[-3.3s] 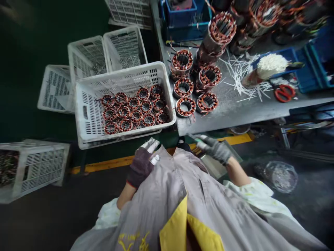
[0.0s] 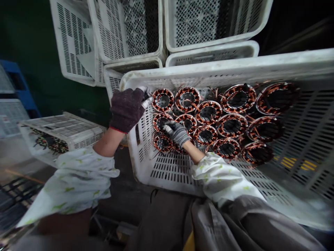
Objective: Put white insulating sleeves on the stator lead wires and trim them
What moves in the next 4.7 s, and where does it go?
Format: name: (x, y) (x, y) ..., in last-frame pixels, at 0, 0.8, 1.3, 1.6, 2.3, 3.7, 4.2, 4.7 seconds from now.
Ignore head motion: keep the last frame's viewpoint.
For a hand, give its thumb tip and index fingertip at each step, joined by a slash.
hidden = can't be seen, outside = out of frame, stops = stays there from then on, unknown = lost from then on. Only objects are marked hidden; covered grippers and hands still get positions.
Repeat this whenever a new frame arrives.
green marker pen: (167, 125) (167, 143) (168, 143) (167, 145) (187, 144) (190, 126) (199, 106) (191, 103)
black marker cap: (147, 94) (148, 94) (148, 93) (148, 93) (145, 92) hidden (157, 27) (156, 26)
left hand: (147, 102)/(139, 94) (146, 102)/(144, 90) (153, 99)/(143, 88) (152, 99)/(143, 87) (151, 98)/(139, 88) unknown
right hand: (164, 127)/(164, 126) (168, 143)/(168, 142) (165, 146)/(166, 145) (165, 145)/(165, 144) (187, 148)/(187, 146) (188, 128)/(187, 126) (202, 106)/(198, 104) (189, 103)/(188, 101)

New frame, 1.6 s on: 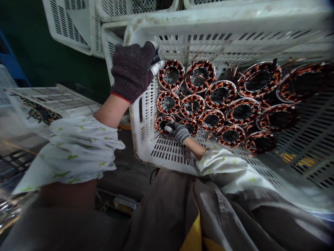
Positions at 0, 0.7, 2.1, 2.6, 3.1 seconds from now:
green marker pen: (169, 126) (190, 128) (197, 108) (213, 83) (203, 80)
black marker cap: (156, 57) (153, 54) hidden outside outside
right hand: (167, 127)/(167, 125) (189, 131)/(190, 129) (194, 109)/(193, 108) (217, 83)/(212, 82) (201, 80)/(199, 78)

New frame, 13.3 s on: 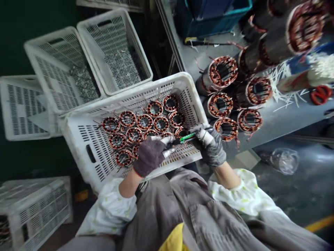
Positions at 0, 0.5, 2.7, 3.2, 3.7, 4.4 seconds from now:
green marker pen: (192, 135) (287, 130) hidden hidden (266, 106) (266, 106)
black marker cap: (170, 144) (231, 133) hidden hidden hidden hidden
copper-wound stator: (226, 129) (226, 129) (129, 153) (121, 145) stops
copper-wound stator: (220, 105) (220, 105) (111, 139) (110, 129) (110, 125) (110, 125)
copper-wound stator: (249, 121) (249, 121) hidden (125, 121) (131, 118) (131, 118)
copper-wound stator: (222, 73) (222, 73) (222, 73) (222, 73) (222, 73) (224, 90)
copper-wound stator: (258, 91) (258, 91) (258, 91) (258, 91) (258, 91) (254, 110)
left hand: (171, 149)/(172, 140) (242, 143)/(229, 129) (121, 143)/(116, 139) (119, 138)/(116, 132) unknown
right hand: (196, 130)/(192, 133) (287, 140)/(275, 129) unknown

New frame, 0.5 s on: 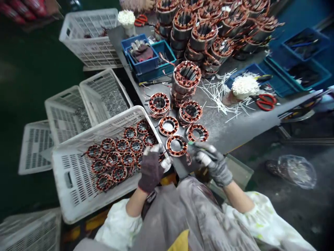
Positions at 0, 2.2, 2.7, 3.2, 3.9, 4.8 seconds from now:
green marker pen: (199, 146) hidden hidden (214, 125) stops
copper-wound stator: (176, 146) (106, 178) (102, 171) (99, 171) (95, 171) (95, 171)
copper-wound stator: (169, 126) (90, 167) (92, 158) (89, 155) stops
copper-wound stator: (197, 134) hidden (101, 150) (106, 147) stops
copper-wound stator: (159, 104) (159, 104) (159, 104) (159, 104) (165, 118) (93, 197)
copper-wound stator: (190, 112) (190, 112) (190, 112) (190, 112) (197, 128) hidden
left hand: (168, 160)/(164, 149) (99, 169)/(95, 166) (100, 164)/(99, 159) unknown

